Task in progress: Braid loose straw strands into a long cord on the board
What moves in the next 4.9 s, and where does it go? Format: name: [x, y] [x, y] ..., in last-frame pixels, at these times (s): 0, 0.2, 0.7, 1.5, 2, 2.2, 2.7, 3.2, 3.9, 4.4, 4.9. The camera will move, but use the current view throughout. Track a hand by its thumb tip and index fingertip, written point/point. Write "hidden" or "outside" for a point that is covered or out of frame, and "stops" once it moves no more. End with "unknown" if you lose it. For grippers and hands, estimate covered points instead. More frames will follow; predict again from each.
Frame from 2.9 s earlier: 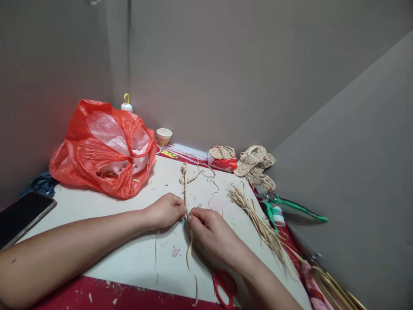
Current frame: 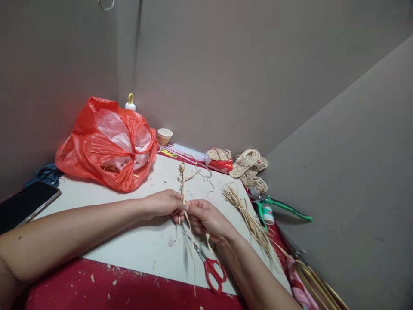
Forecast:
braided straw cord: [183, 195] [184, 194] [184, 192] [184, 192] [184, 191] [185, 191] [186, 192] [188, 196] [190, 201] hidden hidden
bundle of loose straw: [249, 219] [249, 219] [249, 219] [249, 219] [249, 219] [249, 219] [249, 219] [249, 219] [249, 219] [261, 226] [279, 216]
left hand: [186, 209]/[186, 214] [187, 211]/[187, 215] [185, 212]/[187, 213] [185, 207]/[183, 212] [184, 208]/[179, 211] [189, 207]/[183, 210] [193, 206]/[188, 213] [189, 203]/[181, 209] [224, 181]/[219, 184] [264, 212]/[270, 215] [293, 217]/[290, 217]
right hand: [183, 206]/[189, 216] [185, 204]/[192, 215] [185, 204]/[188, 214] [185, 209]/[186, 219] [186, 215]/[187, 226] [183, 223]/[189, 235] [186, 198]/[187, 215] [185, 202]/[194, 214] [184, 207]/[191, 214] unknown

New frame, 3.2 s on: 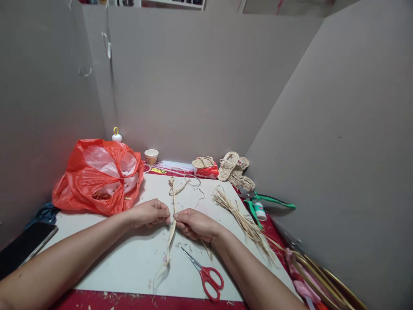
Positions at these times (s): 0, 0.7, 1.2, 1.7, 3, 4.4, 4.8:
bundle of loose straw: [240, 218] [240, 218] [253, 226] [261, 213] [230, 210] stops
left hand: [173, 216]/[169, 223] [200, 190]/[197, 193] [248, 211]/[255, 214] [269, 211]/[268, 211] [284, 172]/[295, 172] [204, 202]/[204, 198] [221, 181]/[214, 182]

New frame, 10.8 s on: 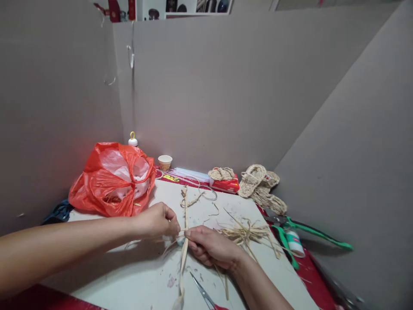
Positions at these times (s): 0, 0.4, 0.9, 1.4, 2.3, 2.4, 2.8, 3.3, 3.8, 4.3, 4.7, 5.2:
braided straw cord: [187, 219] [184, 217] [183, 218] [180, 218] [181, 225] [182, 221] [180, 236] [176, 227] stops
single straw strand: [165, 250] [139, 256] [140, 255] [142, 259] hidden hidden hidden hidden hidden hidden hidden hidden
left hand: [183, 233]/[177, 235] [185, 236]/[178, 233] [184, 239]/[182, 234] [177, 240]/[178, 237] [181, 259]/[178, 236] [181, 263]/[178, 237] [174, 266]/[182, 253] [178, 242]/[178, 252] [182, 244]/[178, 255] [178, 245]/[176, 252] [181, 245]/[176, 252] [184, 246]/[177, 250]
right hand: [185, 232]/[196, 247] [185, 234]/[194, 247] [184, 236]/[193, 250] [177, 234]/[185, 252] [175, 242]/[189, 253] unknown

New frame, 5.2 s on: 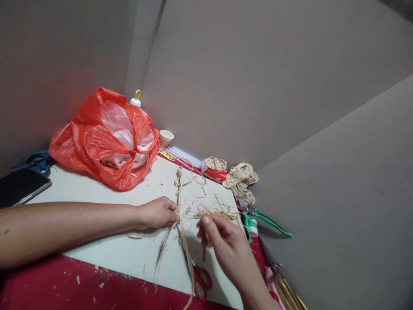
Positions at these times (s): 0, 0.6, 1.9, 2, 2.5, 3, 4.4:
braided straw cord: [179, 201] [180, 200] [186, 209] [187, 207] [183, 200] stops
left hand: [184, 221]/[175, 223] [178, 220]/[174, 224] [181, 219]/[182, 221] [185, 220]/[185, 228] [184, 219]/[179, 226] stops
right hand: [194, 224]/[194, 240] [179, 213]/[185, 229] [185, 227]/[186, 232] [186, 226]/[186, 231] [182, 225]/[182, 237] [183, 225]/[186, 240] [191, 210]/[184, 214]

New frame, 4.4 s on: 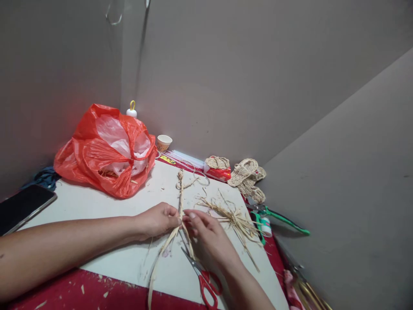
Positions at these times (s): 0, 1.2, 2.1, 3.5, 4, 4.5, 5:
left hand: [187, 223]/[177, 229] [179, 240]/[183, 237] [179, 223]/[179, 235] [189, 224]/[180, 229] [191, 224]/[181, 229] [189, 224]/[181, 233] [183, 231]/[181, 241]
right hand: [191, 212]/[186, 217] [179, 221]/[185, 237] [179, 227]/[181, 239] unknown

